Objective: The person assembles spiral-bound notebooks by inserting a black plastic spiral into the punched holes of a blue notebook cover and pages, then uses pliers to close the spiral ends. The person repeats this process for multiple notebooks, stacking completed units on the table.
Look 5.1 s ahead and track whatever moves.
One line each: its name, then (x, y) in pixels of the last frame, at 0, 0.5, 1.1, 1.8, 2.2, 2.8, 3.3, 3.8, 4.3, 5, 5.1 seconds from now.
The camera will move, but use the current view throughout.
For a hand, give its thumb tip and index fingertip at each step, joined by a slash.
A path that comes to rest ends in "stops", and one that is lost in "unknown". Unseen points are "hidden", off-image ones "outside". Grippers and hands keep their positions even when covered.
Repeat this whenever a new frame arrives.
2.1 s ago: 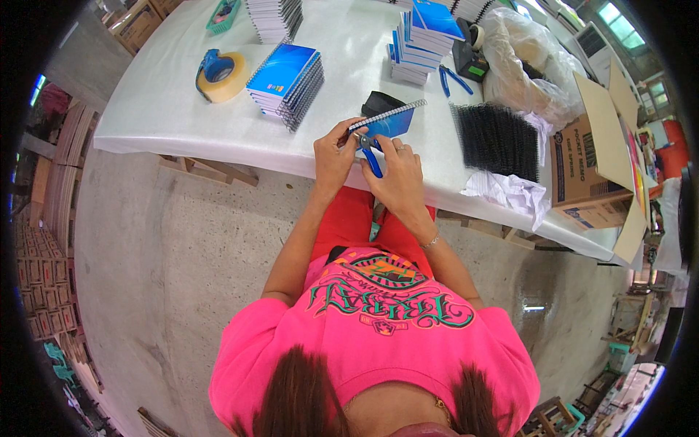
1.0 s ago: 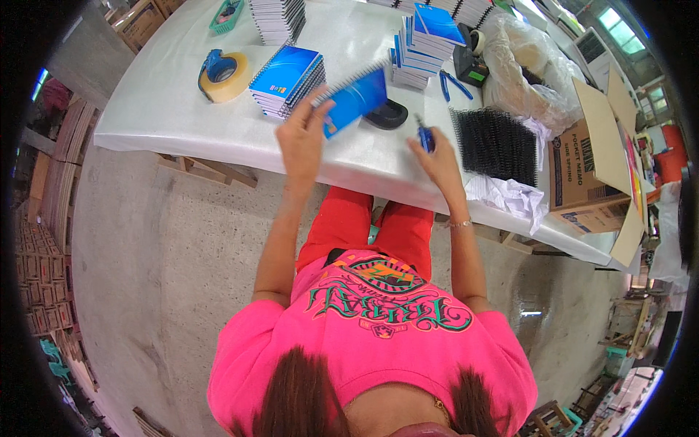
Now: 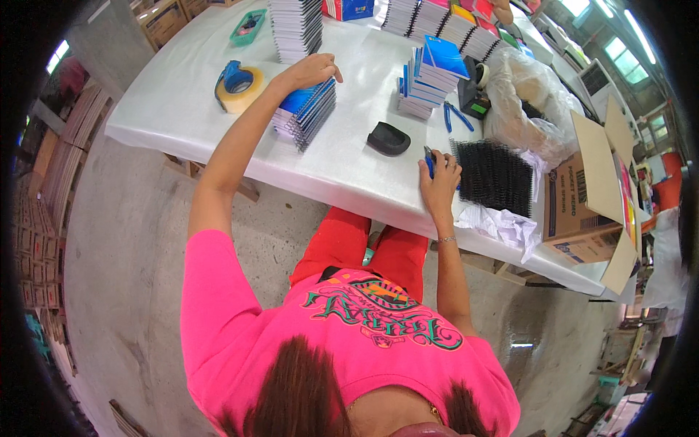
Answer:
blue spiral notebook: (446, 57) (446, 57) (457, 50) (379, 158) (369, 168) (370, 167) (368, 167) (372, 166) stops
black plastic spiral coil: hidden hidden hidden hidden (531, 192) (540, 194) (536, 184) (453, 192) (411, 171) stops
left hand: (330, 71)/(338, 79) (331, 75)/(338, 84) (358, 68)/(376, 61) (364, 152)/(374, 145) (374, 177)/(368, 159) (391, 179)/(372, 160) (390, 177)/(373, 158) stops
right hand: (422, 164)/(435, 152) (425, 158)/(438, 146) (459, 63)/(470, 65) (530, 191)/(535, 194) (525, 205)/(530, 209) (539, 205)/(540, 207) (540, 194)/(543, 191) (469, 167)/(467, 158) (403, 171)/(406, 164) stops

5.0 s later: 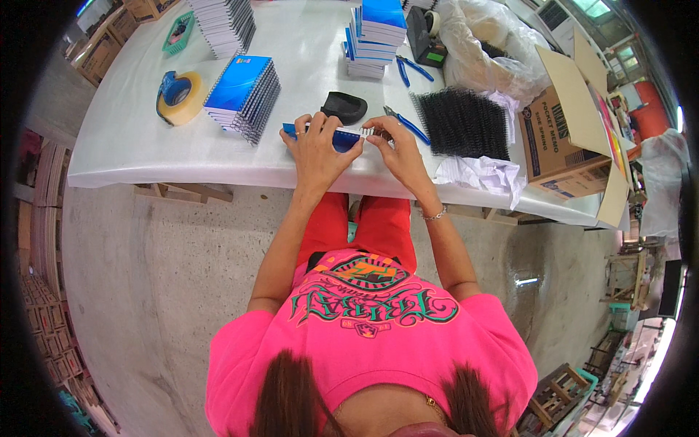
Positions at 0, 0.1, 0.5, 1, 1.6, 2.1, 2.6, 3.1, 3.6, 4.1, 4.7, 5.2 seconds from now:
black plastic spiral coil: (374, 132) (374, 134) (375, 132) (377, 133) (376, 133) (367, 129) (381, 147) (364, 164) (377, 174) (383, 160) (389, 153) (372, 161)
black rubber pad tool: (344, 106) (344, 106) (344, 106) (344, 106) (344, 106) (344, 106) (341, 109) (360, 115) (359, 133) (368, 132) (381, 128) (358, 135)
left hand: (357, 142)/(336, 128) (356, 143)/(336, 127) (356, 141)/(336, 125) (357, 141)/(338, 127) (361, 140)/(335, 124) (345, 135)/(334, 123) (320, 141)/(303, 128) (323, 147)/(299, 120) (332, 149)/(305, 113) (335, 150)/(310, 109) (333, 148)/(312, 107) (327, 148)/(316, 124)
right hand: (369, 140)/(367, 127) (368, 140)/(366, 127) (367, 138)/(366, 128) (368, 135)/(365, 126) (371, 138)/(367, 128) (363, 130)/(366, 127) (350, 119)/(348, 111) (360, 126)/(369, 116) (362, 143)/(364, 130) (371, 141)/(372, 140) (383, 138)/(382, 142) (370, 135)/(373, 139)

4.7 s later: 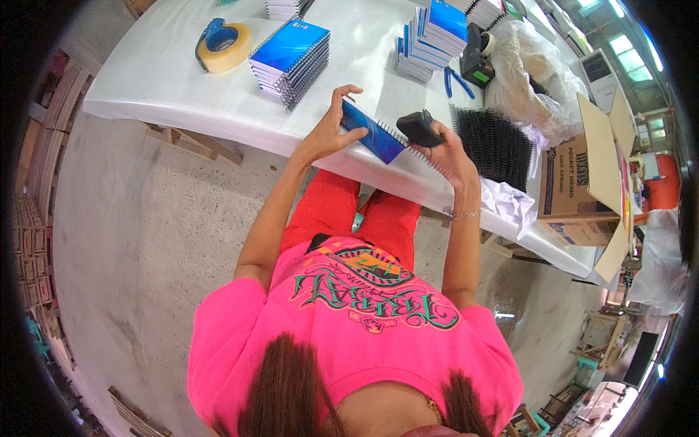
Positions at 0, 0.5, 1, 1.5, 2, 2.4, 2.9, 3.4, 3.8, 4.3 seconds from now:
blue-handled pliers: (447, 134) (447, 134) (442, 134) (437, 134) (433, 134) (397, 148) (357, 153) (353, 151) (361, 161) (436, 127)
blue spiral notebook: (372, 132) (369, 135) (366, 134) (365, 133) (379, 124) (373, 126) (379, 127) (380, 123) (382, 120) (304, 33)
black plastic spiral coil: (419, 155) (401, 158) (385, 149) (375, 137) (384, 116) (385, 119) (385, 121) (386, 116) (387, 112) (288, 12)
black rubber pad tool: (419, 129) (399, 129) (386, 120) (379, 111) (398, 106) stops
left hand: (366, 135)/(356, 90) (360, 134)/(355, 107) (357, 134)/(353, 106) (359, 131)/(353, 106) (362, 116)/(354, 104) (360, 119)/(354, 109) (351, 123)/(354, 113) (345, 124)/(353, 112) (351, 124)/(354, 112) (273, 33)/(265, 29)
right hand: (418, 139)/(416, 143) (411, 132)/(410, 137) (395, 128)/(395, 131) (382, 121)/(393, 115) (422, 143)/(442, 123) (388, 158)/(411, 131) (347, 170)/(361, 136) (343, 167)/(356, 136) (366, 152)/(356, 139) (428, 130)/(436, 114)

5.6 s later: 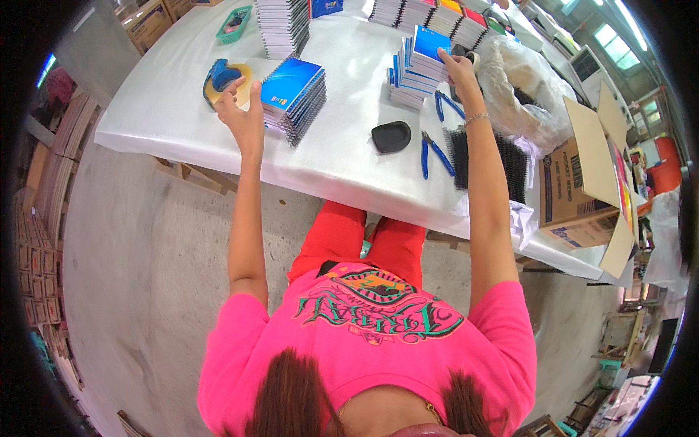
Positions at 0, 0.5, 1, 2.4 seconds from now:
blue unbound notebook: (431, 44) (433, 44) (453, 44) (427, 44)
left hand: (262, 83)/(247, 80) (335, 91)/(332, 84) (363, 109)/(363, 104) (353, 161)/(356, 157)
right hand: (439, 50)/(444, 59) (432, 48)/(439, 53) (448, 55)/(458, 53) (442, 54)/(446, 61)

